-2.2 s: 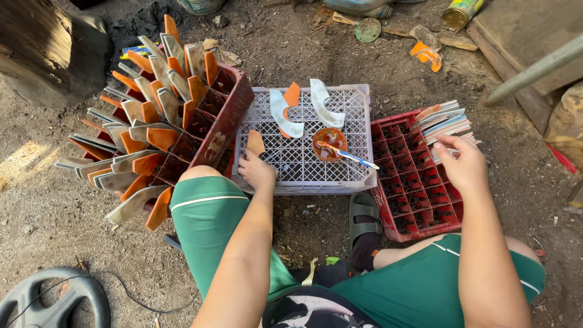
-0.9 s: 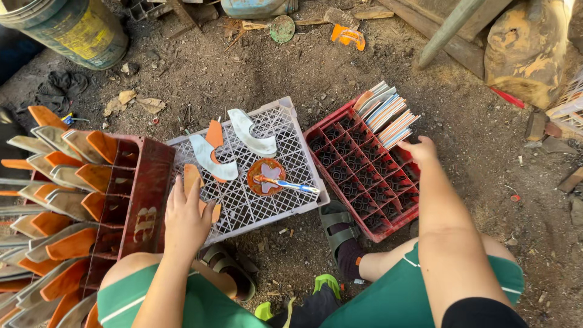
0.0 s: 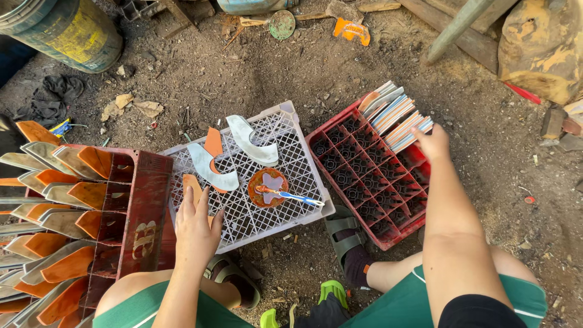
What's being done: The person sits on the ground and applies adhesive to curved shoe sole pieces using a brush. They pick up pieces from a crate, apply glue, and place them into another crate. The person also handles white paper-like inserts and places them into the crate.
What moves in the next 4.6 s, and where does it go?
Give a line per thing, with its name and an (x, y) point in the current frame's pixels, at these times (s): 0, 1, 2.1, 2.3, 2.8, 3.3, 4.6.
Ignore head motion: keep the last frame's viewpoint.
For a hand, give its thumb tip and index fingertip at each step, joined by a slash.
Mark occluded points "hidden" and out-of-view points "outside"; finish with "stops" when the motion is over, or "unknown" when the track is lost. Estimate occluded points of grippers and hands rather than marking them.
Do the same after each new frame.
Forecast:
orange curved sole piece: (194, 193) (166, 255) (166, 249) (181, 212) (192, 173) (214, 158) (280, 131)
stack of gray curved sole pieces: (414, 135) (312, 262) (282, 287) (278, 286) (272, 290) (268, 288) (235, 247)
left hand: (222, 213)/(204, 188) (325, 307)/(296, 268) (223, 246)/(214, 243) (194, 211)/(180, 208) (200, 175)/(190, 179) (221, 164)/(203, 160) (200, 232)/(184, 218)
right hand: (414, 129)/(421, 128) (313, 243)/(310, 234) (292, 326)/(291, 298) (285, 325)/(292, 301) outside/(289, 307) outside/(286, 306) (243, 280)/(236, 262)

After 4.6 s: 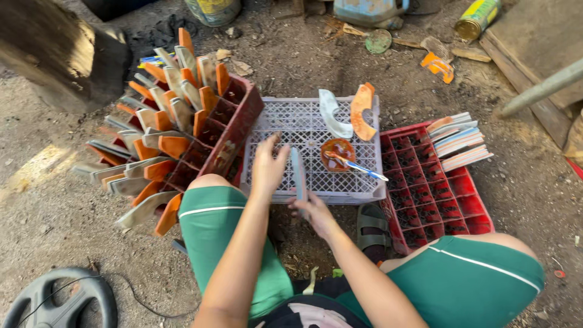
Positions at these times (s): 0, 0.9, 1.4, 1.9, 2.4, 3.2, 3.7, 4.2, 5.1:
stack of gray curved sole pieces: (299, 179) (278, 134) (287, 128) (279, 137) (285, 173) (288, 184) (306, 186) (308, 187) (287, 165)
left hand: (287, 148)/(277, 135) (267, 164)/(260, 155) (271, 164)/(266, 155) (273, 166)/(267, 156) (262, 168)/(255, 159) (286, 185)/(293, 181) (289, 164)/(277, 137) (291, 167)/(292, 148) (281, 172)/(284, 168)
right hand: (297, 205)/(293, 192) (279, 158)/(288, 145) (288, 134)/(287, 135) (283, 157)/(290, 146) (297, 184)/(293, 188) (297, 210)/(300, 196) (313, 206)/(321, 191) (315, 208)/(320, 194) (290, 187)/(296, 175)

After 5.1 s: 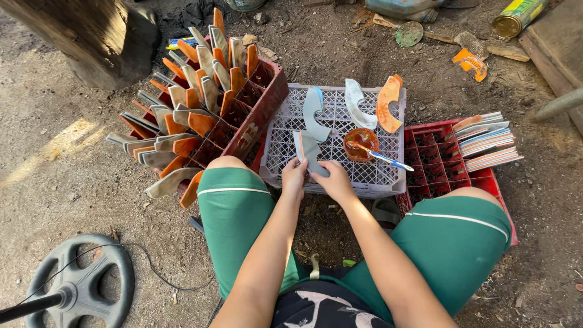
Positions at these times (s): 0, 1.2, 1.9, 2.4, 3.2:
stack of gray curved sole pieces: (310, 153) (320, 166) (331, 164) (326, 171) (346, 158)
left hand: (304, 160)/(306, 157) (314, 161)/(308, 150) (328, 165)/(325, 153) (321, 154)/(320, 137) (344, 172)/(351, 169)
right hand: (312, 175)/(319, 164) (347, 178)/(360, 159) (334, 201)/(340, 180) (333, 211)/(331, 188) (342, 188)/(338, 176)

